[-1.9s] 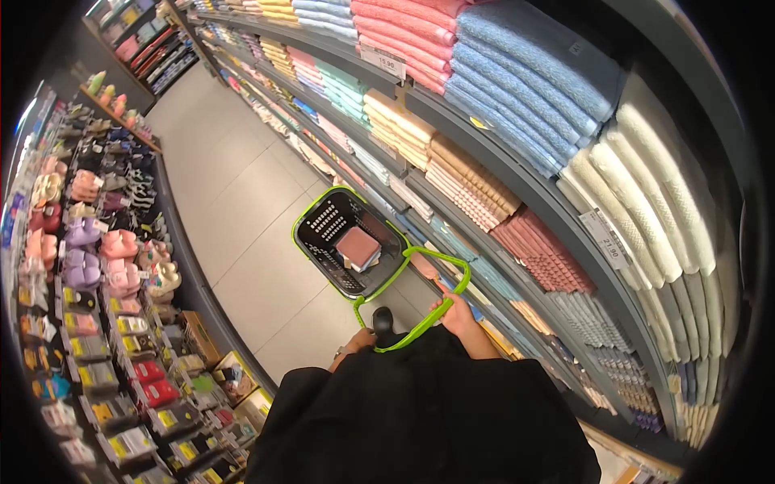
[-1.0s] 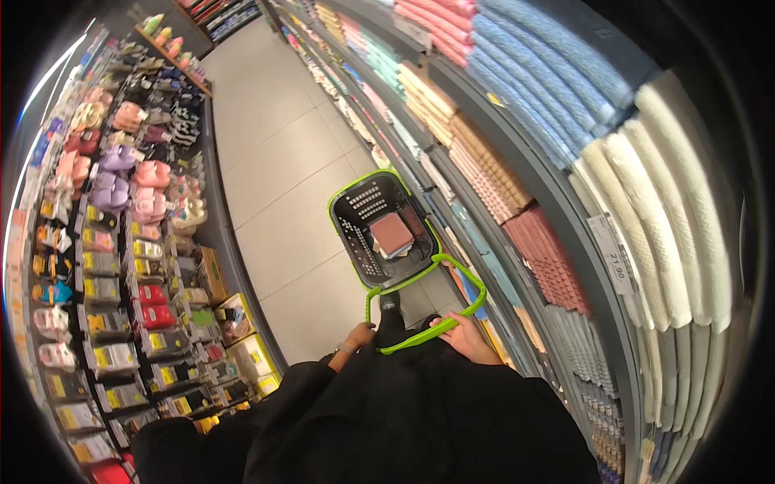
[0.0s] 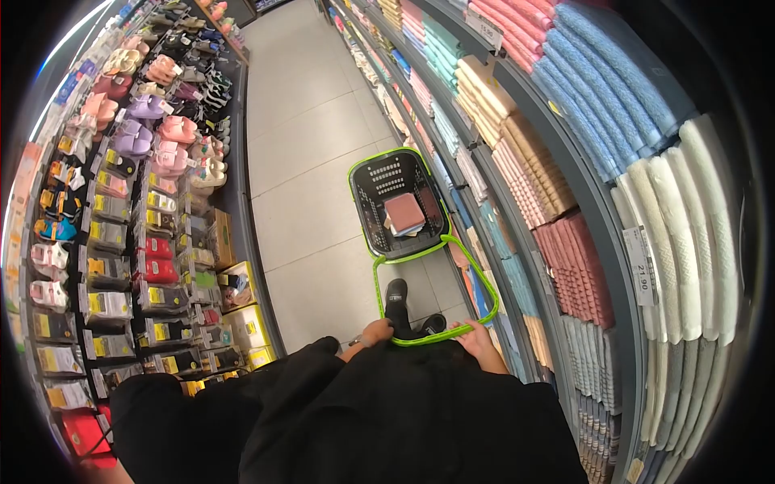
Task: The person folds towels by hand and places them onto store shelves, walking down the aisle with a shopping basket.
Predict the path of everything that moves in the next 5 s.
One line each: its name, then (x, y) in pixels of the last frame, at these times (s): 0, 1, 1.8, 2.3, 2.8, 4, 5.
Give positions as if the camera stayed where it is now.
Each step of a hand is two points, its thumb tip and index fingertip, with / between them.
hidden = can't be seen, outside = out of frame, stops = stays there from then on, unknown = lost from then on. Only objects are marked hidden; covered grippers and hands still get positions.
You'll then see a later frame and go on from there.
pink ribbed towel: (403, 212) (403, 212) (403, 212) (403, 212) (407, 216) (393, 203) (483, 311)
black shopping basket with green handle: (398, 207) (401, 199) (362, 137) (380, 145) (394, 171) (394, 167) (416, 214)
left hand: (390, 330)/(390, 325) (395, 311)/(396, 315) (368, 217)/(372, 221) (384, 213)/(384, 215) (392, 207)/(387, 203) (384, 196)/(387, 189) (471, 317)/(488, 289)
right hand: (467, 319)/(460, 321) (467, 305)/(464, 307) (445, 239)/(442, 247) (464, 286)/(460, 292) (471, 318)/(465, 319) (467, 325)/(465, 331) (478, 336)/(474, 331)

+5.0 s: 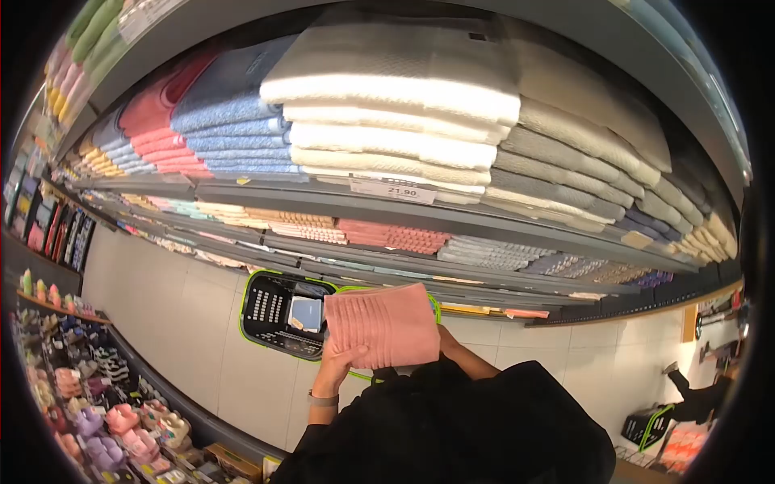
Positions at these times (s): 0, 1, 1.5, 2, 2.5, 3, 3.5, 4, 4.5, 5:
pink ribbed towel: (381, 327) (406, 324) (418, 326) (395, 328) (399, 318) (396, 326) (394, 337) (414, 299) (409, 305) (408, 307)
left hand: (365, 349)/(356, 319) (373, 317)/(379, 299) (396, 331)/(388, 307) (350, 303)/(351, 292) (357, 309)/(373, 294) (380, 323)/(377, 301) (377, 323)/(369, 299) (428, 343)/(415, 308) (406, 335)/(402, 309) (405, 333)/(405, 310)
right hand: (419, 330)/(415, 330) (434, 329)/(430, 304) (462, 319)/(449, 305) (427, 334)/(420, 316) (440, 326)/(419, 304) (428, 324)/(416, 311) (421, 326)/(407, 315) (420, 323)/(416, 308) (415, 329)/(412, 306) (416, 328)/(414, 303)

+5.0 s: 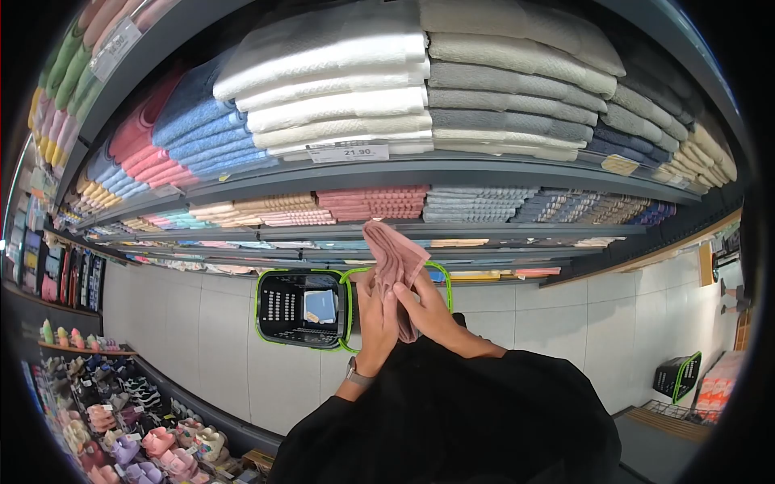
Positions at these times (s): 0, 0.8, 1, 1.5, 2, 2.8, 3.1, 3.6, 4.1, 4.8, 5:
pink ribbed towel: (395, 269) (384, 272) (387, 269) (387, 282) (396, 283) (388, 298) (397, 297) (410, 283) (405, 289) (397, 284) (396, 270)
left hand: (392, 292)/(389, 271) (380, 289)/(379, 276) (379, 287)/(376, 273) (395, 291)/(398, 264) (355, 281)/(359, 271) (333, 266)/(346, 258) (322, 260)/(343, 258) (352, 287)/(373, 279) (375, 297)/(381, 286) (369, 303)/(373, 290) (361, 308)/(362, 284)
right hand: (400, 285)/(396, 261) (399, 289)/(390, 272) (398, 289)/(390, 274) (419, 265)/(407, 263) (433, 251)/(418, 249) (421, 274)/(409, 269) (429, 262)/(414, 263) (447, 249)/(424, 250) (438, 258)/(418, 258) (435, 269)/(422, 260) (436, 263)/(417, 256)

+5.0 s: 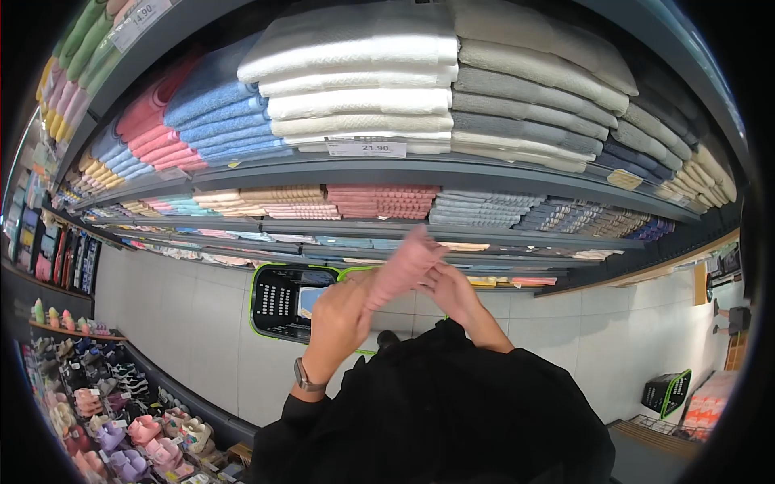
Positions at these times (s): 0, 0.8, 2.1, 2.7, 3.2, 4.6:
pink ribbed towel: (403, 269) (415, 272) (393, 245) (374, 206) (371, 199) (367, 198)
left hand: (367, 304)/(370, 280) (408, 305)/(397, 271) (344, 218)/(352, 207) (316, 172)/(320, 167) unknown
right hand: (442, 264)/(423, 256) (435, 248)/(411, 241) (439, 218)/(419, 217) (420, 163)/(403, 166) (462, 126)/(442, 119) (412, 190)/(415, 177)

